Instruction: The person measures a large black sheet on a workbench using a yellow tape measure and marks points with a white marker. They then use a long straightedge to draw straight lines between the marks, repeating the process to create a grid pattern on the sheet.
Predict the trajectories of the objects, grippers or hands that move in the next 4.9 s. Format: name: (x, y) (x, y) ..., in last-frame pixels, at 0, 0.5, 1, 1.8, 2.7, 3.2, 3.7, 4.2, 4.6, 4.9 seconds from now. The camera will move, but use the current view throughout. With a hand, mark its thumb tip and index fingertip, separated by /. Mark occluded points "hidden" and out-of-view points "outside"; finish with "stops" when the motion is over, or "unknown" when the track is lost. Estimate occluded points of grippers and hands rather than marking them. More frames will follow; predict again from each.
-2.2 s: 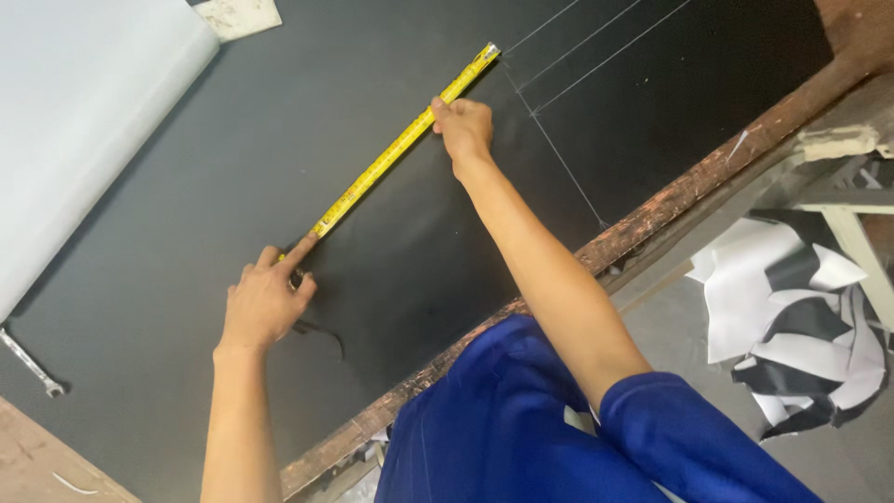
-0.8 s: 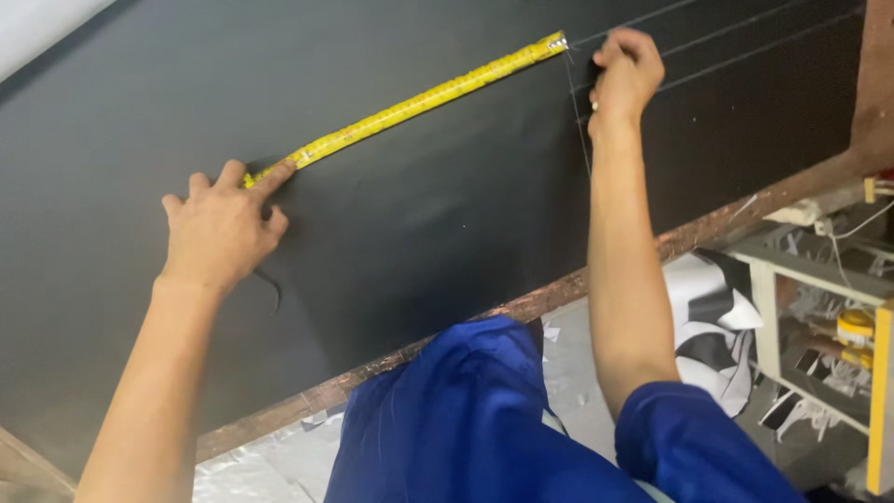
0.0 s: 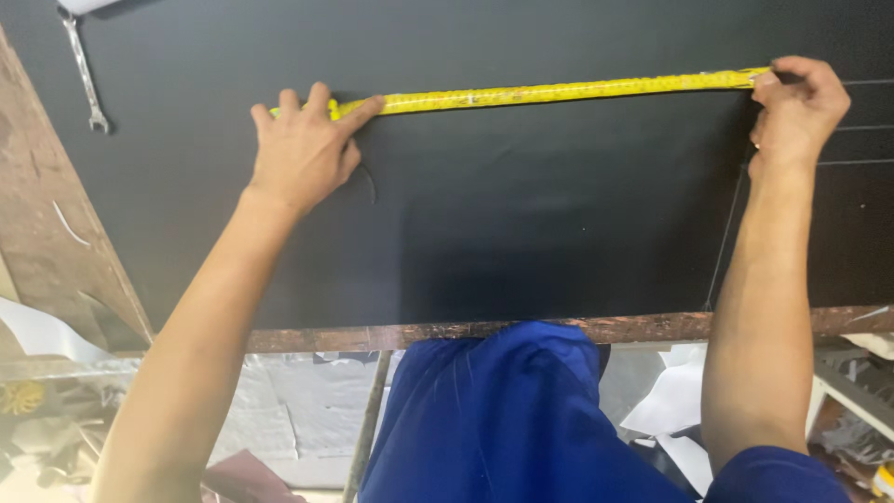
yellow tape measure: (524, 95) (520, 94) (518, 100) (518, 100) (477, 106) (516, 100) (485, 97) (475, 96) (467, 98) (478, 98)
small white marker: (756, 144) (759, 147) hidden hidden (780, 192) (497, 228) (379, 149) (368, 127) (363, 138) (368, 125)
left hand: (342, 144)/(375, 99) (352, 150)/(384, 101) (354, 145)/(388, 98) (340, 152)/(366, 113) (319, 164)/(337, 128) (320, 156)/(345, 119) (321, 149)/(345, 109) stops
right hand: (763, 83)/(775, 65) (789, 70)/(786, 64) (768, 76)/(779, 62) (768, 85)/(780, 69) (816, 135)/(814, 129) (486, 240)/(485, 225) (378, 158)/(379, 136) (370, 134)/(369, 123) (369, 140)/(371, 135) (369, 129)/(374, 126)

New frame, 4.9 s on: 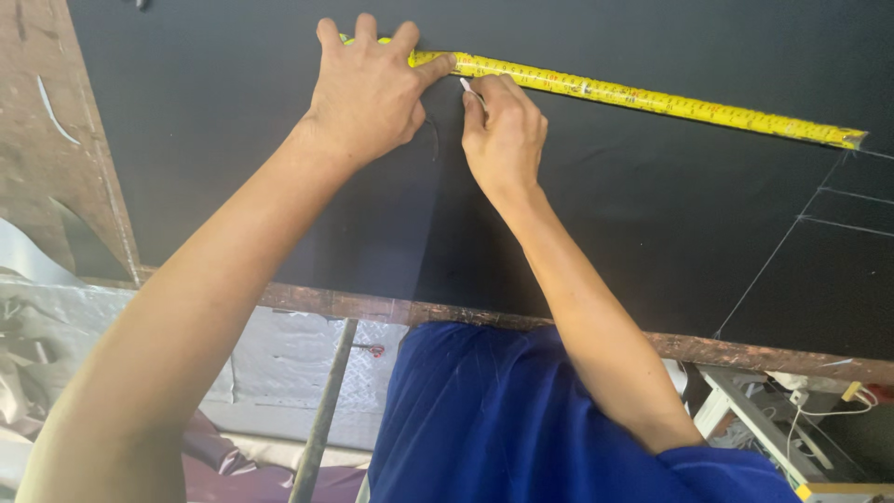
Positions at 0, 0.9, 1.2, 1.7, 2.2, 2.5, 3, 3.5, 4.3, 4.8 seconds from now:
yellow tape measure: (601, 91) (623, 184) (608, 290) (604, 281) (612, 274) (630, 300) (610, 332) (600, 334) (606, 329) (608, 330)
small white marker: (468, 88) (624, 252) (743, 325) (763, 313) (674, 317) (612, 320) (491, 325) (491, 316) (488, 312) (495, 310)
left hand: (406, 96)/(444, 58) (436, 205)/(466, 172) (461, 301)/(486, 267) (463, 303)/(482, 268) (466, 293)/(486, 264) (469, 298)/(493, 271) (453, 324)/(479, 298) (448, 320)/(474, 294) stops
right hand: (468, 93)/(474, 91) (629, 264)/(629, 259) (747, 330)/(747, 328) (753, 302)/(757, 296) (754, 298)/(762, 295) (782, 330)/(782, 322) (498, 339)/(498, 326) (491, 318)/(492, 312) stops

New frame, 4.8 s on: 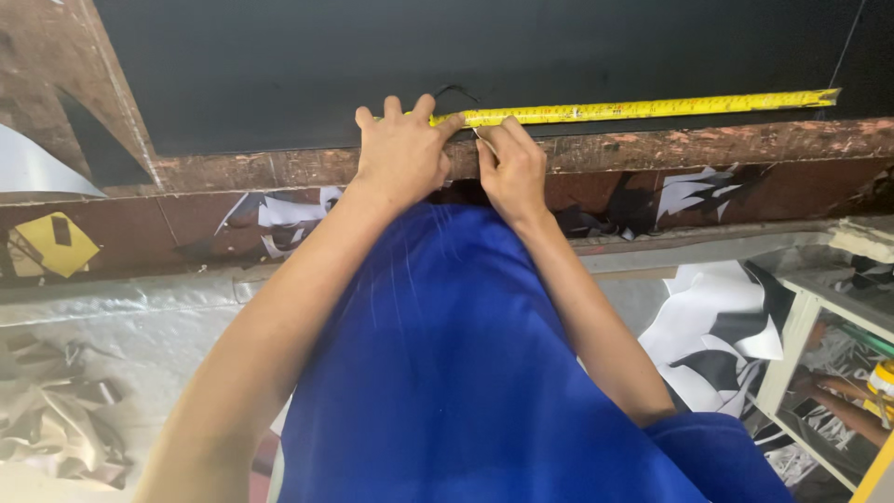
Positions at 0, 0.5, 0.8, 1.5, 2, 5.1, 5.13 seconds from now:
yellow tape measure: (615, 110) (618, 107) (627, 115) (624, 84) (640, 84) (463, 11) (461, 6)
small white marker: (481, 137) (530, 174) (566, 172) hidden hidden hidden hidden
left hand: (433, 158)/(454, 120) (440, 156)/(460, 119) (443, 156)/(463, 120) (453, 150)/(467, 111) (457, 161)/(472, 120) (520, 147)/(487, 120) (520, 146)/(488, 119)
right hand: (480, 143)/(479, 134) (527, 179)/(528, 172) (568, 179)/(563, 164) (692, 95)/(679, 96) (710, 73)/(711, 78) unknown

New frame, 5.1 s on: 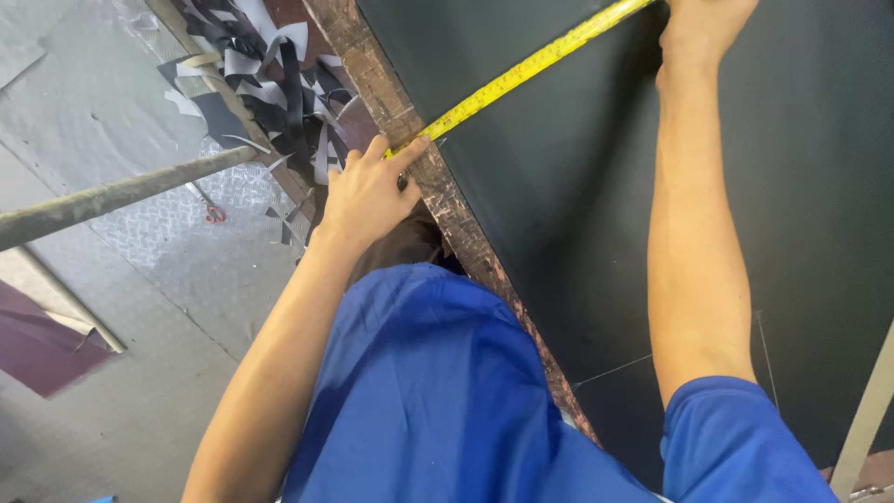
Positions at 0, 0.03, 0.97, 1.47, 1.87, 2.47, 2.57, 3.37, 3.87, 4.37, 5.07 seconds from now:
yellow tape measure: (520, 74) (524, 70) (546, 49) (535, 52) (523, 59) (574, 72) (592, 87) (651, 219) outside outside outside
small white marker: hidden hidden outside outside (626, 108) (564, 250) (579, 258) hidden hidden hidden hidden
long beige straightedge: (866, 412) (866, 412) (866, 412) (866, 412) (866, 412) (866, 412) (866, 412) (866, 412) outside (790, 201) (856, 185)
left hand: (409, 186)/(424, 139) (410, 185)/(426, 139) (418, 181)/(428, 131) (412, 181)/(423, 129) (412, 179)/(424, 130) (439, 157)/(458, 111) (441, 167)/(460, 122) (571, 175)/(597, 84) outside outside outside

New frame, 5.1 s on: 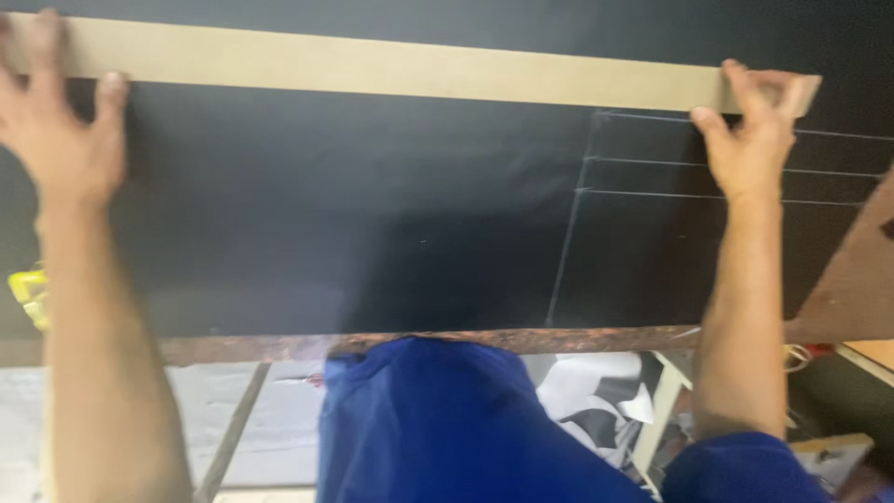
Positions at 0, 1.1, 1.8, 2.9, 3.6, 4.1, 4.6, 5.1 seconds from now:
small white marker: hidden hidden hidden hidden (685, 178) (171, 114) (138, 111) (486, 141)
long beige straightedge: (412, 71) (421, 95) (414, 130) (431, 135) (419, 143) (381, 166) (360, 171) (355, 153)
left hand: (131, 78)/(54, 6) (119, 86)/(68, 48) (131, 123)/(67, 85) (117, 128)/(46, 81) (144, 135)/(72, 94) (205, 158)/(49, 123) (208, 160)/(47, 124) (208, 153)/(56, 102)
right hand: (703, 128)/(736, 83) (704, 159)/(734, 123) (699, 188)/(721, 158) (691, 187)/(722, 155) (696, 148)/(717, 105) (169, 114)/(167, 106) (150, 113)/(149, 105) (501, 140)/(506, 140)

